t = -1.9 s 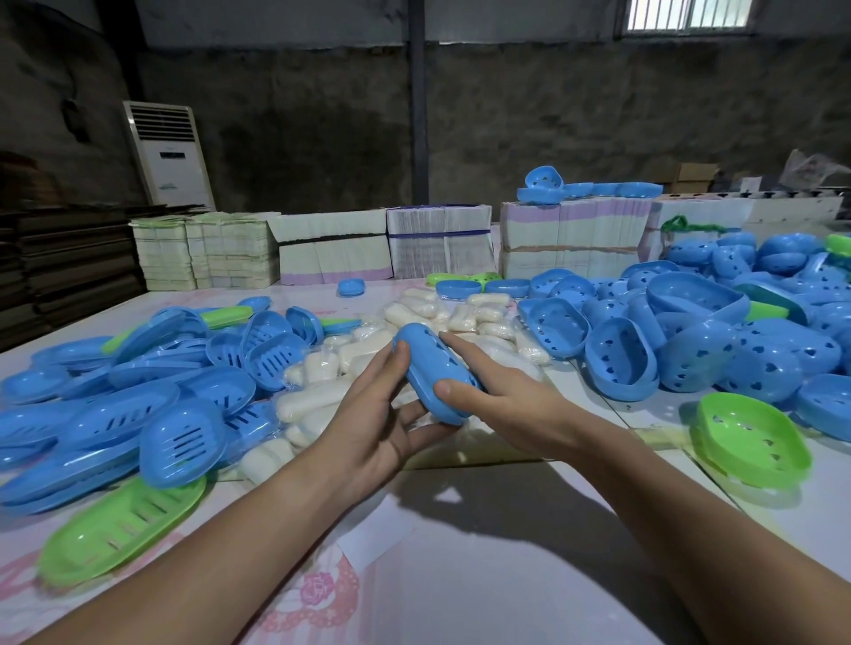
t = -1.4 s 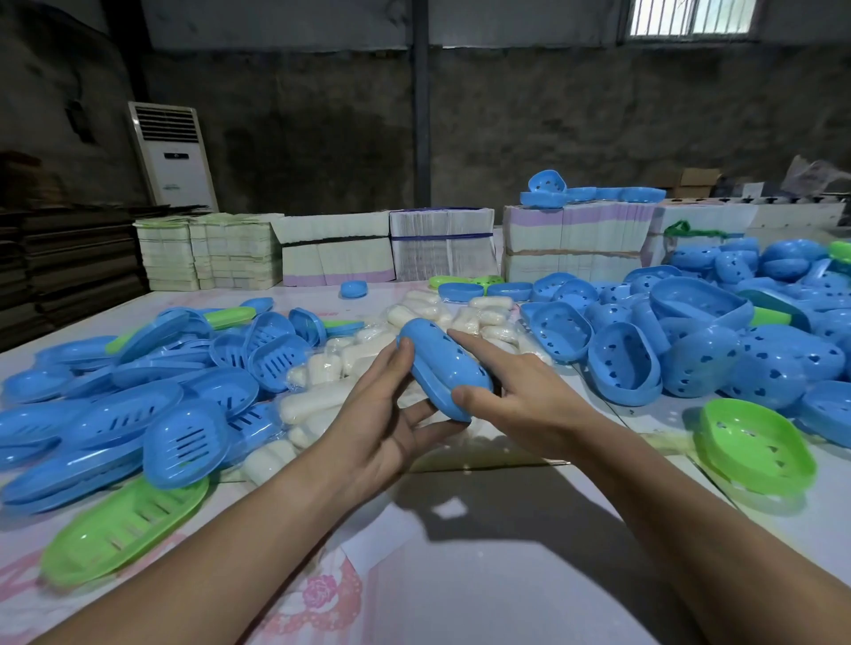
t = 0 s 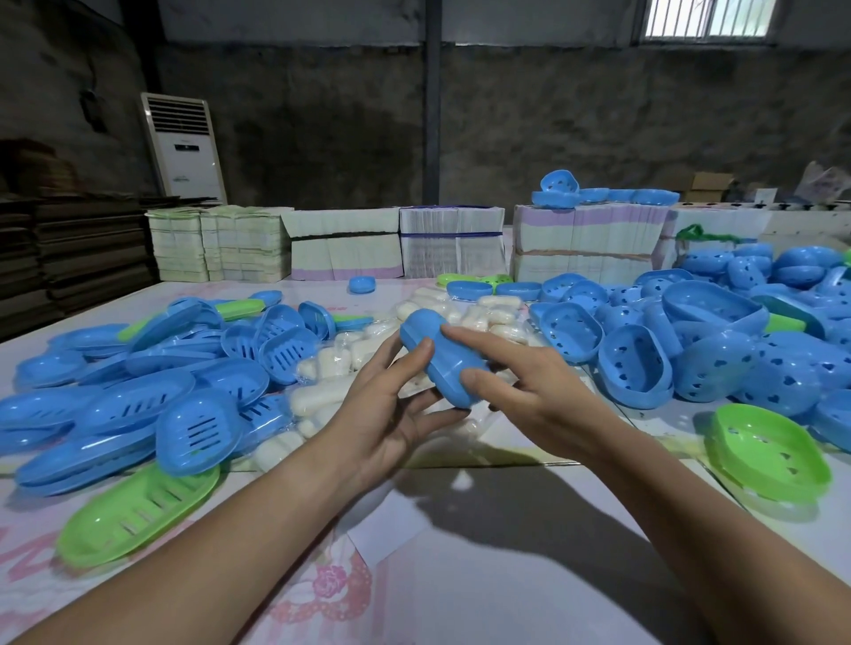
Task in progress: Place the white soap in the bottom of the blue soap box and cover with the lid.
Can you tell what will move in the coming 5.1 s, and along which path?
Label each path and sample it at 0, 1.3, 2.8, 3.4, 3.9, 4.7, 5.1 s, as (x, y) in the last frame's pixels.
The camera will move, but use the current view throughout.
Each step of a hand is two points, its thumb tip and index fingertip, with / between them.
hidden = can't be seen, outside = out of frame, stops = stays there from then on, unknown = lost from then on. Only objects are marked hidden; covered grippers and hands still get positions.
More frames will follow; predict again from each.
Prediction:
closed blue soap box: (445, 356) (626, 317) outside outside outside outside hidden
left hand: (437, 344)/(445, 326) (426, 340)/(427, 316) (420, 387)/(438, 374) (435, 405)/(460, 388) unknown
right hand: (465, 372)/(443, 319) (588, 351)/(597, 289) outside outside outside (563, 322)/(547, 321) (464, 385)/(442, 378)

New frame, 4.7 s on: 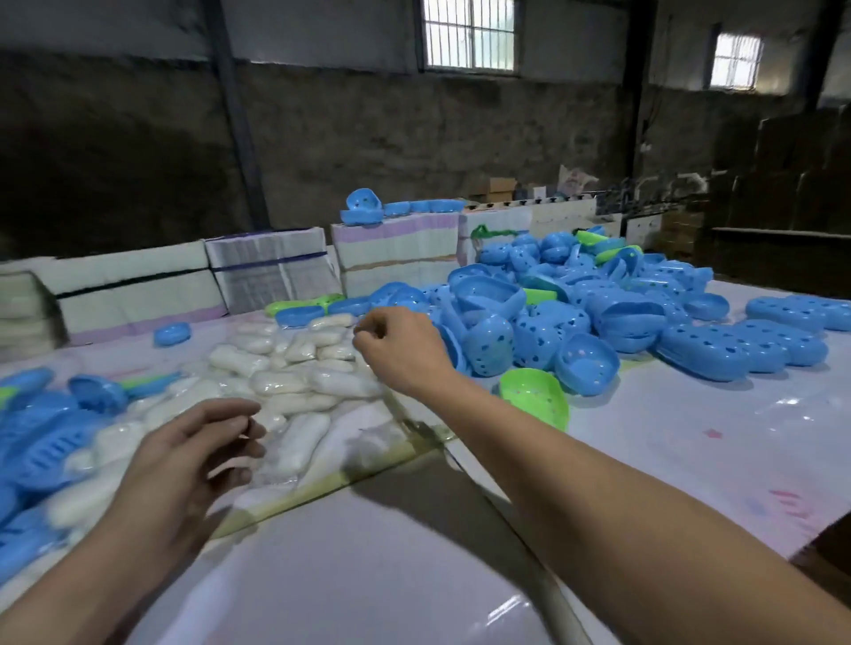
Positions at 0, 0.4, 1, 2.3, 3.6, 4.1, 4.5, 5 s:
blue slotted soap box base: hidden outside outside (253, 436) (202, 388) (228, 419) (235, 434) (227, 415)
wrapped white soap bar: (298, 446) hidden hidden hidden (309, 343) (272, 408) (250, 419) (236, 397)
left hand: (247, 429)/(261, 415) (190, 416)/(213, 401) outside/(11, 453) (191, 446)/(217, 444) (220, 412)/(194, 379) (260, 453)/(234, 393) (265, 433)/(246, 406) (210, 395)/(228, 385)
right hand: (361, 336)/(348, 338) (278, 423)/(251, 424) (271, 434)/(244, 440) (303, 461)/(297, 443) (299, 353)/(308, 336) (259, 437)/(245, 404) (247, 435)/(234, 410) (272, 375)/(257, 360)

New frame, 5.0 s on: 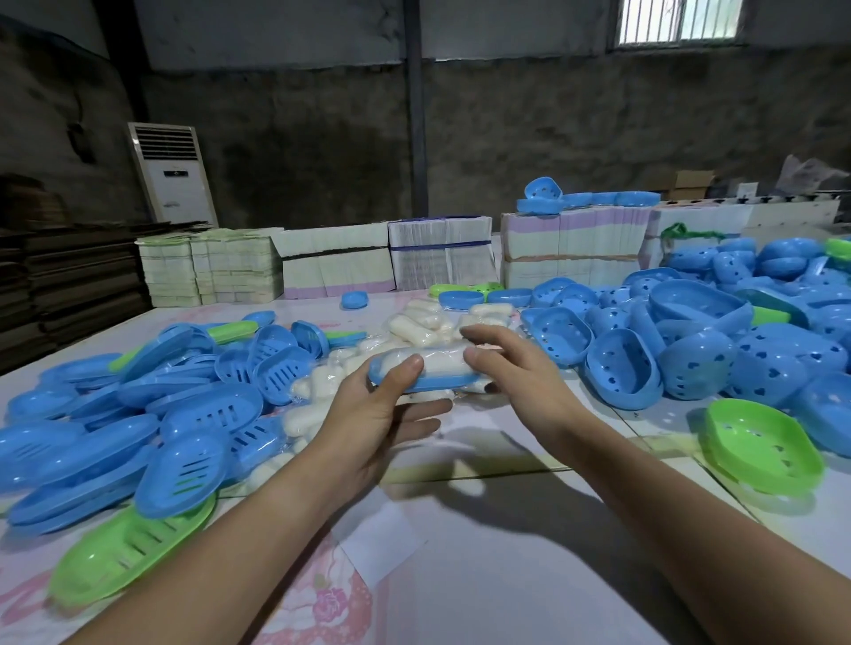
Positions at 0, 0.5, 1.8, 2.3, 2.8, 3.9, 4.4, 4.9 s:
blue slotted soap box base: (425, 378) (424, 380) (435, 386) (434, 384) (433, 386) (424, 389) (433, 383) (439, 392)
blue perforated soap box lid: (622, 368) (622, 368) (583, 353) (571, 365) (495, 352) (442, 371) (446, 365) (446, 380)
left hand: (423, 356)/(425, 351) (434, 360)/(420, 354) (439, 376)/(434, 362) (437, 374)/(432, 362) (435, 371)/(432, 361) (428, 355)/(443, 359) (412, 348)/(411, 327) (417, 353)/(441, 351)
right hand: (466, 350)/(454, 332) (455, 366)/(447, 363) (573, 368)/(589, 326) (578, 374)/(581, 313) (506, 339)/(485, 318) (452, 388)/(442, 327) (455, 372)/(449, 324) (449, 382)/(441, 348)

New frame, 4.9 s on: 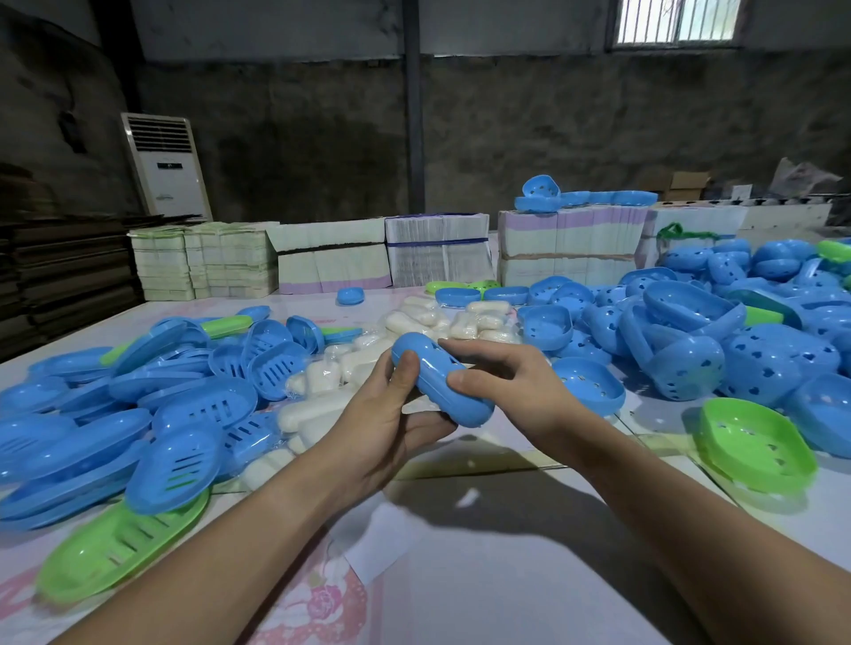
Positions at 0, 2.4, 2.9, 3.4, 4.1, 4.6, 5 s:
blue perforated soap box lid: (444, 376) hidden outside hidden hidden hidden hidden
blue slotted soap box base: (206, 406) (206, 406) (206, 406) (206, 406) (308, 380) (378, 363) (403, 372)
right hand: (446, 379)/(439, 344) outside (511, 311)/(500, 309) (437, 394)/(418, 386) (434, 404)/(414, 400) (492, 355)/(484, 334) (518, 392)/(503, 359)

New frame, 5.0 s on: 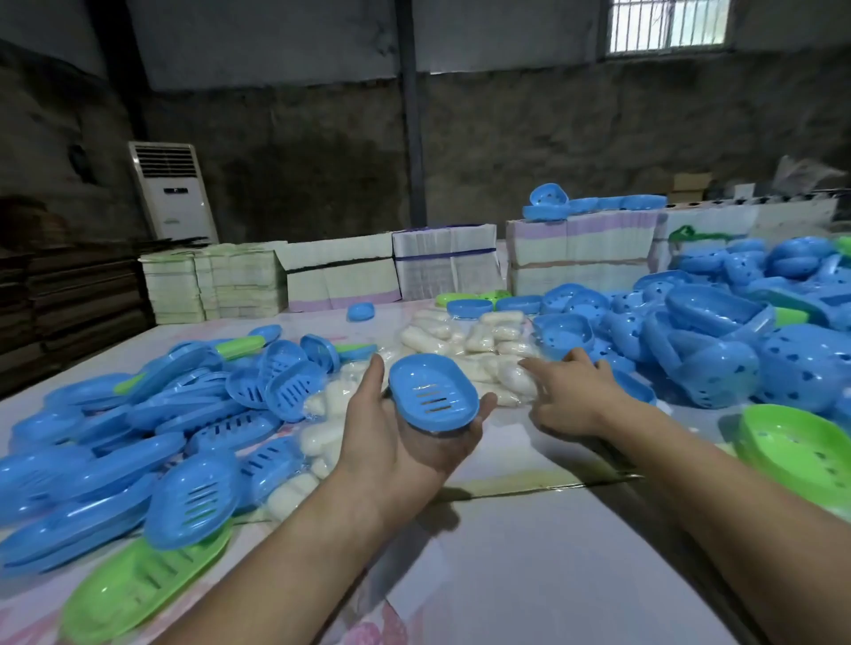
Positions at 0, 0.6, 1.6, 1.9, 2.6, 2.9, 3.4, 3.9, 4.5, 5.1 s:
blue slotted soap box base: (433, 392) (442, 394) (460, 399) (461, 403) (446, 399) (449, 401) (458, 407) (473, 411) stops
wrapped white soap bar: (519, 378) (521, 402) (459, 381) (458, 387) (440, 388) (442, 392) (451, 398) (468, 404) hidden hidden
blue perforated soap box lid: (630, 387) (630, 387) (630, 387) (630, 387) (577, 371) (552, 367) (486, 380) (495, 368) (478, 400) (477, 404)
left hand: (391, 350)/(461, 369) (414, 358)/(458, 379) (446, 369)/(461, 355) (440, 371)/(464, 366) (415, 367)/(451, 367) (417, 370)/(457, 374) (430, 372)/(480, 384) (442, 380)/(487, 392) (444, 376)/(469, 376) (450, 379)/(470, 372)
right hand: (543, 406)/(524, 371) (510, 400)/(508, 355) (453, 373)/(450, 362) (451, 382)/(442, 362) (574, 393)/(576, 361) (538, 376)/(526, 342) (495, 359)/(472, 339) (481, 348)/(470, 333) (466, 377)/(454, 351) (462, 368)/(456, 351)

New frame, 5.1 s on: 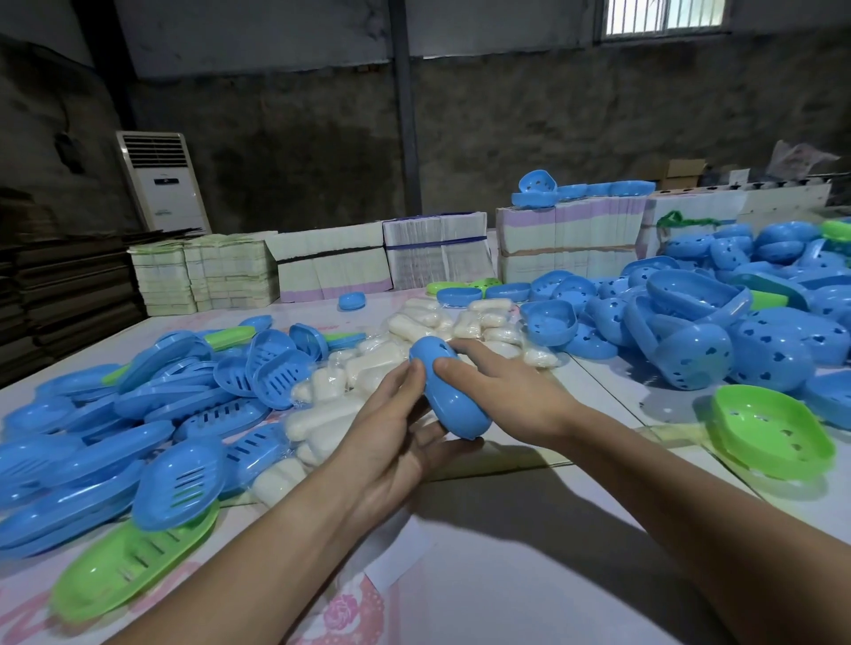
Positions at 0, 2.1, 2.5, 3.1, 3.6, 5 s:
blue perforated soap box lid: (451, 386) hidden outside hidden hidden hidden
blue slotted soap box base: (285, 378) (285, 378) (285, 378) (285, 378) (285, 378) (326, 359)
right hand: (439, 352)/(437, 336) outside (804, 316)/(793, 289) (423, 391)/(409, 387) (428, 400)/(410, 398) (430, 409)/(409, 407)

